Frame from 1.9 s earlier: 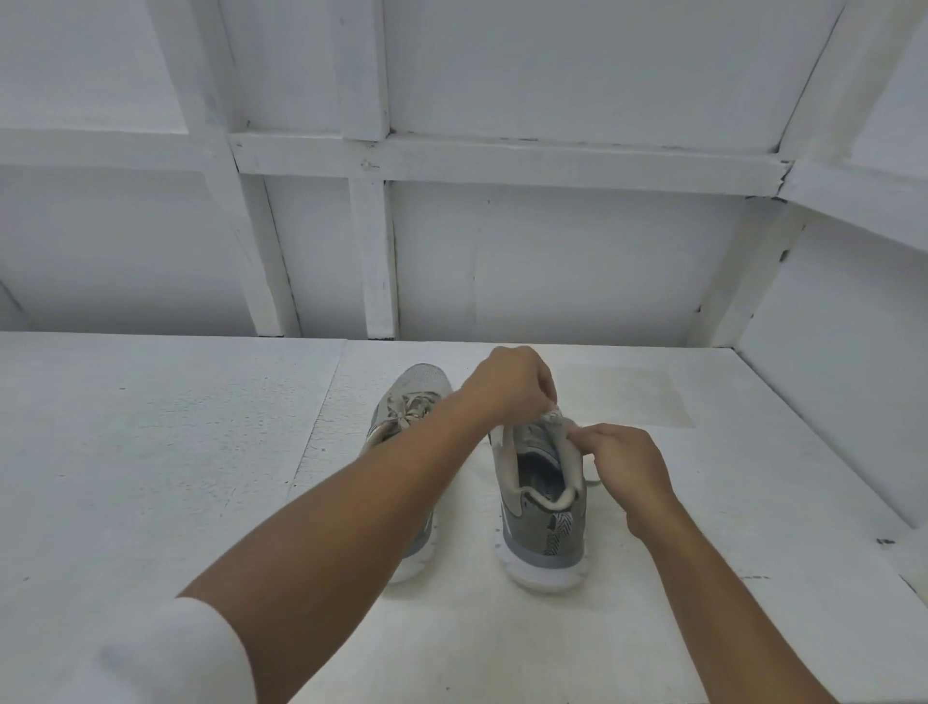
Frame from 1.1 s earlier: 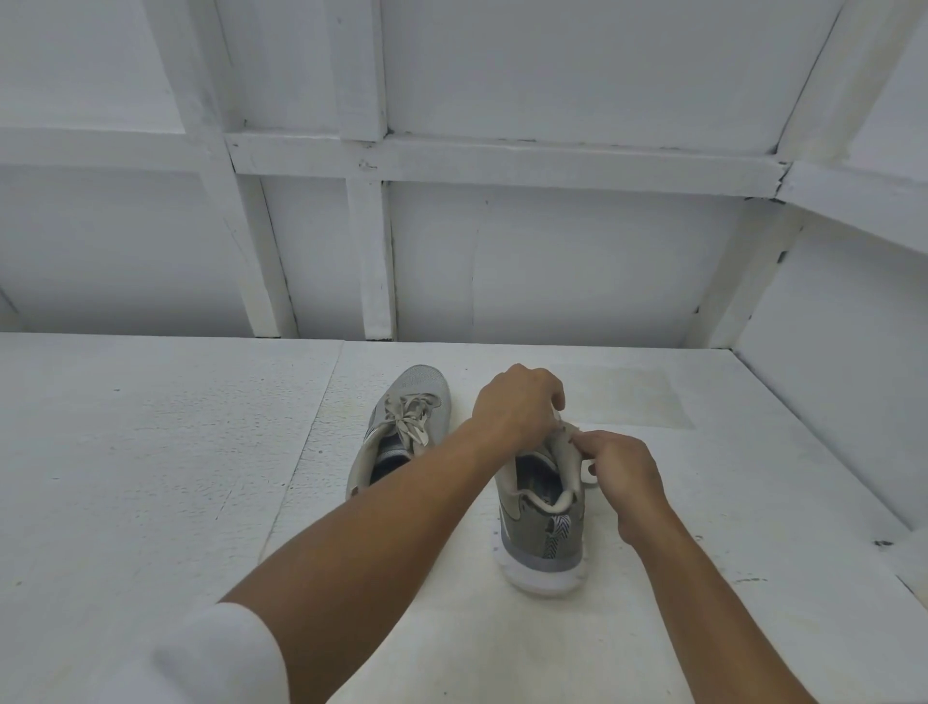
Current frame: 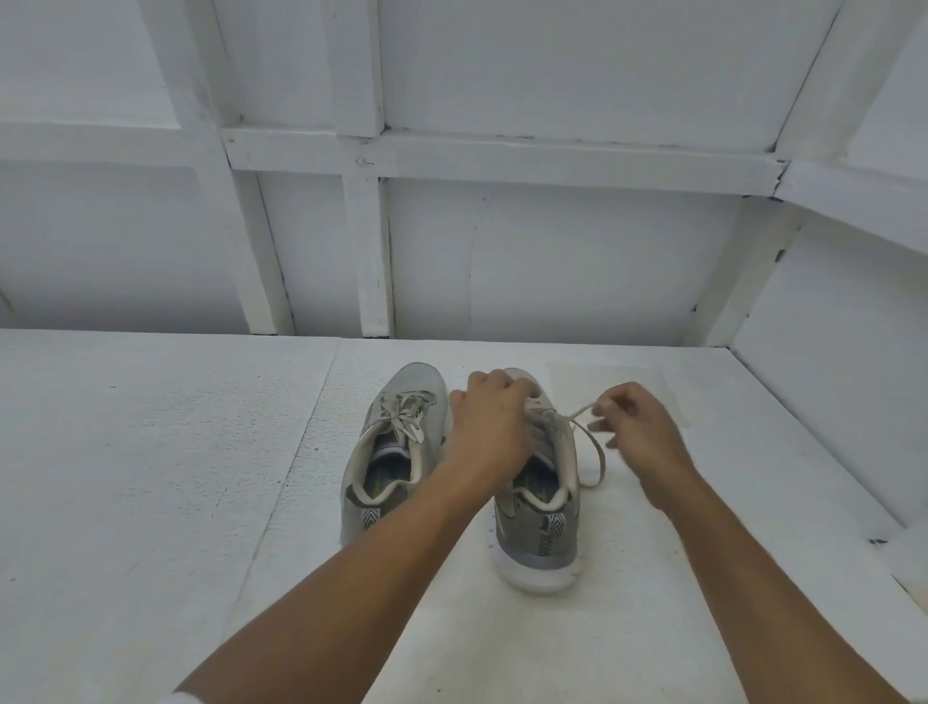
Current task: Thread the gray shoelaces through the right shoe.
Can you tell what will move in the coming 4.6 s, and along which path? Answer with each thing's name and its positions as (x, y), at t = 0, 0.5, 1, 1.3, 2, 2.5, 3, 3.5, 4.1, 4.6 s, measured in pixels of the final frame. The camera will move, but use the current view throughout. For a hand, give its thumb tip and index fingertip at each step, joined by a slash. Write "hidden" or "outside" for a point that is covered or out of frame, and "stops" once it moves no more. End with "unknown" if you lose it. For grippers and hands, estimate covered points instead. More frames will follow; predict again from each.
gray shoelace: (567, 420) (549, 420) (579, 420) (587, 425) (561, 412) (569, 425) (514, 412) (505, 411) stops
left hand: (524, 414)/(536, 382) (509, 421)/(496, 426) (555, 389)/(565, 386) (573, 412)/(577, 403) (619, 347)/(615, 319) (510, 399)/(502, 405) (483, 416)/(494, 428) (480, 427)/(504, 431) (482, 424)/(504, 426) (489, 416)/(499, 422)
right hand: (605, 400)/(596, 406) (571, 427)/(571, 431) (622, 407)/(604, 411) (621, 421)/(607, 432) (600, 347)/(598, 369) (585, 338)/(567, 351) (517, 406)/(517, 411) (516, 413)/(513, 418) (508, 411)/(508, 413) (506, 401)/(505, 406)

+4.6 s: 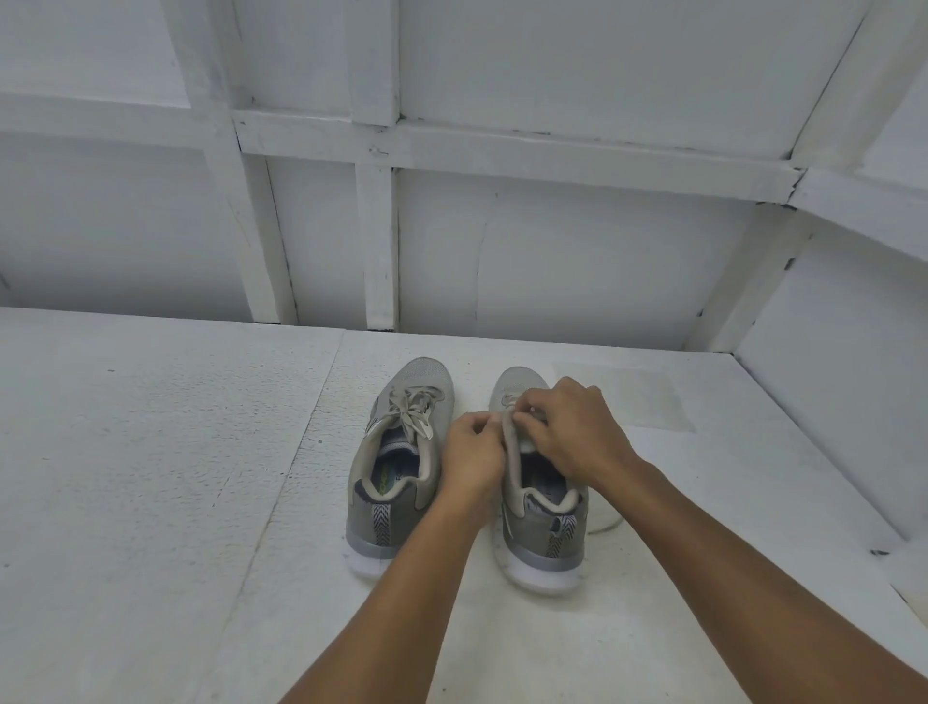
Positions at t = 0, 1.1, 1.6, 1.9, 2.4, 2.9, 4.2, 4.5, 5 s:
gray shoelace: (510, 409) (509, 410) (549, 415) (562, 418) (599, 519) (601, 523) (610, 469) (601, 454) (585, 420)
left hand: (498, 414)/(508, 421) (458, 363)/(458, 364) (542, 389)/(552, 397) (548, 412)/(556, 406) (552, 416)/(562, 411) (558, 415)/(567, 410) (585, 423)/(594, 412) (618, 404)/(633, 378) (568, 407)/(575, 382)
right hand: (518, 400)/(515, 405) (562, 432)/(585, 430) (572, 421)/(566, 441) (577, 430)/(566, 438) (580, 439)/(565, 443) (575, 437)/(561, 443) (639, 437)/(632, 432) (607, 419)/(602, 409) (672, 325)/(654, 326)

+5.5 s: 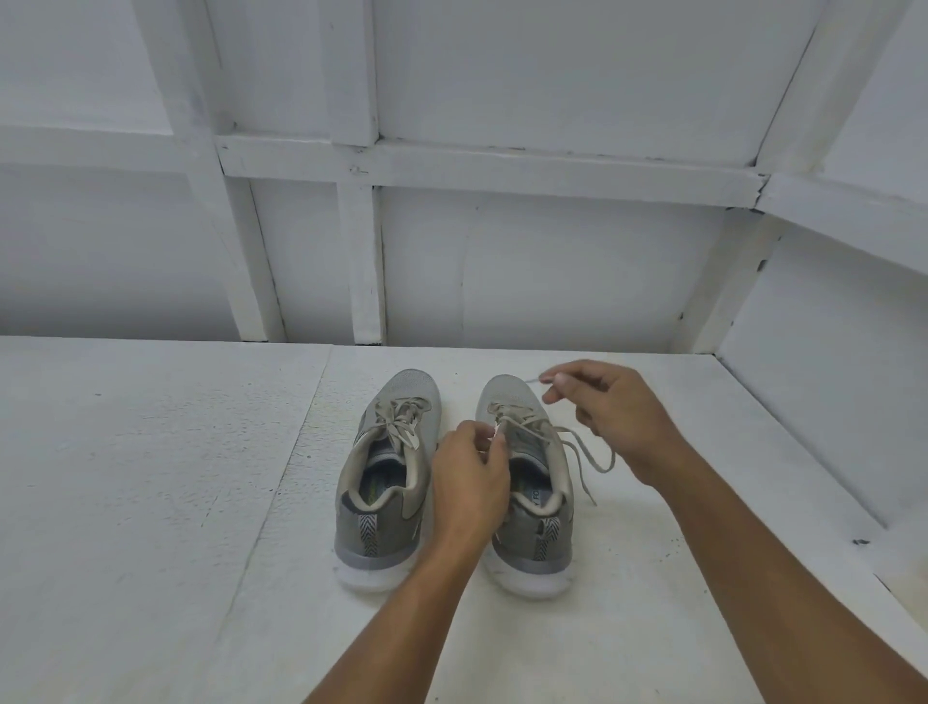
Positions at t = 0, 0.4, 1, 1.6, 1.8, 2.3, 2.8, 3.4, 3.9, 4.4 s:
gray shoelace: (545, 427) (502, 419) (499, 419) (498, 419) (498, 419) (495, 419) (496, 417) (495, 414) (502, 425) (519, 424)
left hand: (501, 421)/(494, 428) (482, 435)/(493, 431) (485, 436)/(498, 433) (482, 438)/(498, 434) (482, 437)/(497, 434) (482, 437)/(499, 435) (486, 436)/(503, 444) (482, 433)/(498, 441) (378, 316)/(391, 309) (488, 407)/(473, 394)
right hand: (558, 376)/(542, 379) (518, 431)/(509, 432) (508, 437)/(499, 433) (503, 445)/(500, 441) (512, 433)/(505, 438) (507, 422)/(503, 425) (509, 424)/(508, 431) (509, 419)/(504, 427) (553, 466)/(584, 420) (544, 449)/(551, 429)

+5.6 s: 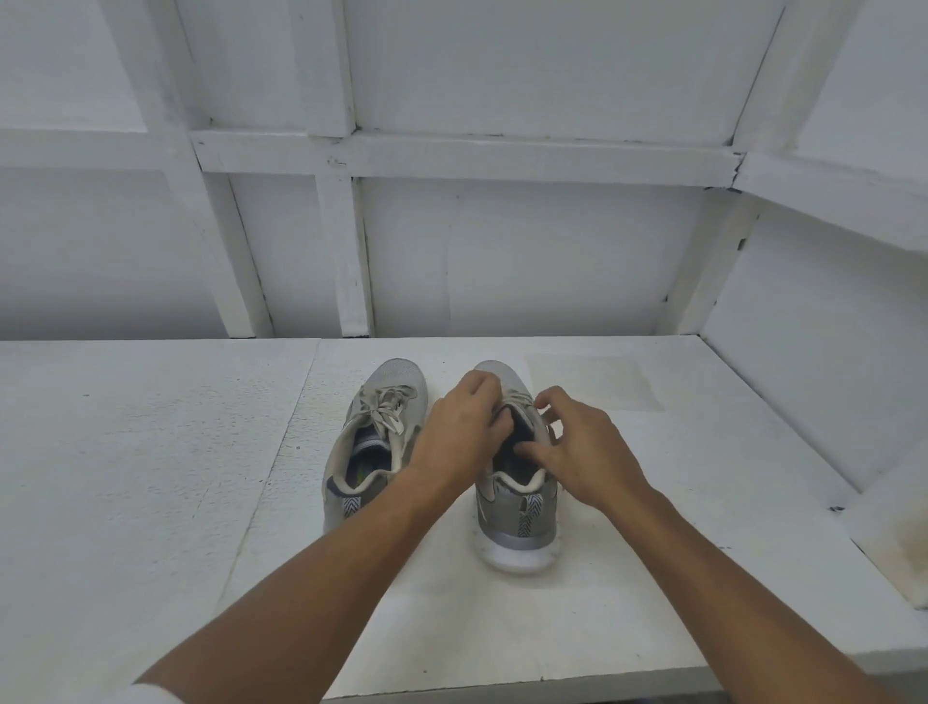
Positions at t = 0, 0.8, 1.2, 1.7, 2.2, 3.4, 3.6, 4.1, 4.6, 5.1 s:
left hand: (499, 407)/(487, 405) (490, 403)/(483, 404) (488, 408)/(478, 412) (458, 394)/(468, 412) (501, 355)/(501, 366) (511, 363)/(504, 372) (503, 364)/(499, 371) (509, 364)/(508, 374) (499, 371)/(492, 382) (462, 395)/(467, 406)
right hand: (516, 442)/(533, 409) (521, 405)/(528, 407) (529, 423)/(548, 406) (561, 426)/(557, 437) (534, 385)/(529, 381) (521, 361)/(529, 371) (522, 375)/(517, 398) (512, 378)/(521, 374) (550, 367)/(537, 386) (569, 412)/(568, 432)

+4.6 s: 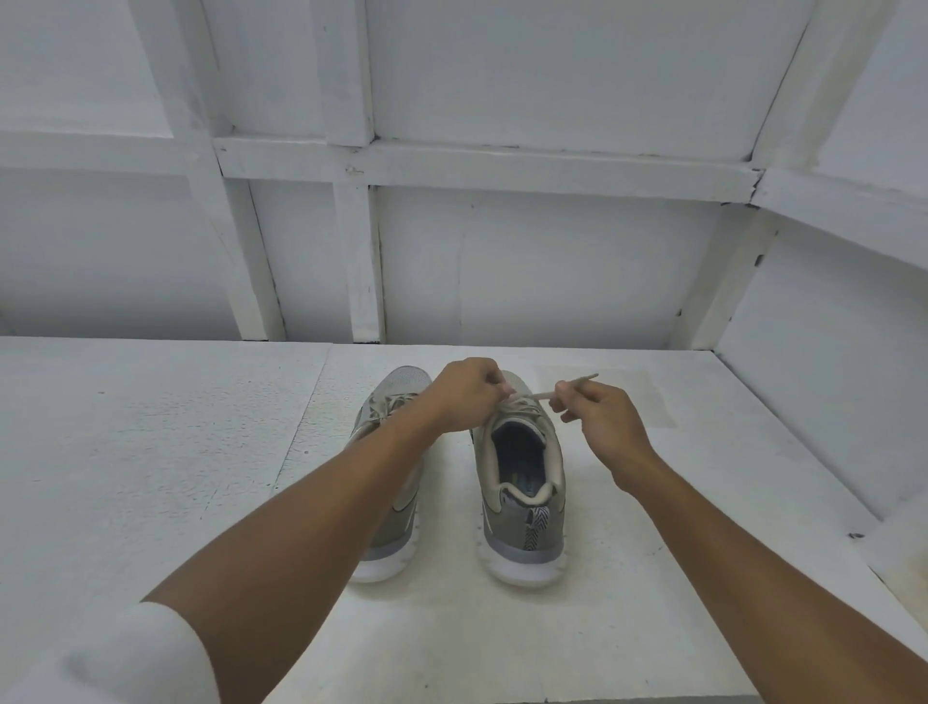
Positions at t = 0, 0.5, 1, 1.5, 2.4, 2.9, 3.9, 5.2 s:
gray shoelace: (525, 401) (523, 417) (526, 416) (523, 414) (515, 418) (516, 415) (523, 396) (527, 418)
left hand: (510, 382)/(503, 393) (472, 406)/(476, 416) (507, 393)/(491, 431) (498, 394)/(495, 408) (483, 408)/(484, 410) (496, 409)/(484, 405) (516, 376)/(519, 385) (523, 406)/(523, 411)
right hand: (562, 380)/(548, 399) (580, 426)/(578, 447) (540, 414)/(546, 420) (538, 418)/(542, 426) (550, 432)/(545, 437) (546, 424)/(545, 423) (519, 400)/(512, 404) (531, 418)/(521, 423)

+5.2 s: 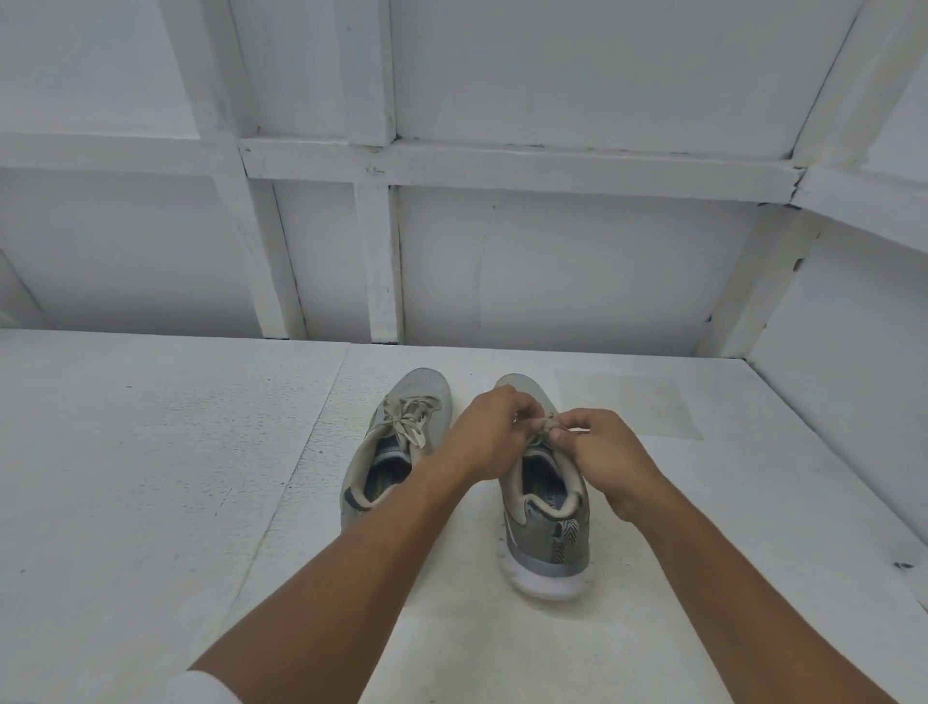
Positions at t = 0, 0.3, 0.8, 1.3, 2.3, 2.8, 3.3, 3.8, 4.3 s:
gray sneaker: (542, 489) (542, 489) (542, 489) (542, 489) (542, 489) (514, 472) (479, 469) (459, 470) (127, 632)
gray sneaker: (390, 467) (390, 467) (390, 467) (390, 467) (390, 467) (374, 478) (369, 477) (341, 497) outside
gray shoelace: (542, 428) (543, 425) (539, 423) (531, 428) (482, 427) stops
left hand: (540, 414)/(540, 419) (539, 415)/(542, 425) (539, 416)/(535, 426) (497, 414)/(509, 416) (460, 430)/(435, 434) (425, 513)/(390, 501) (437, 505)/(413, 500) (417, 514)/(384, 515) outside
right hand: (548, 426)/(538, 431) (543, 426)/(556, 420) (545, 423)/(542, 426) (556, 436)/(553, 437) (531, 461)/(525, 437) (483, 505)/(499, 474) (444, 498)/(454, 469) (422, 500)/(429, 482) outside/(84, 693)

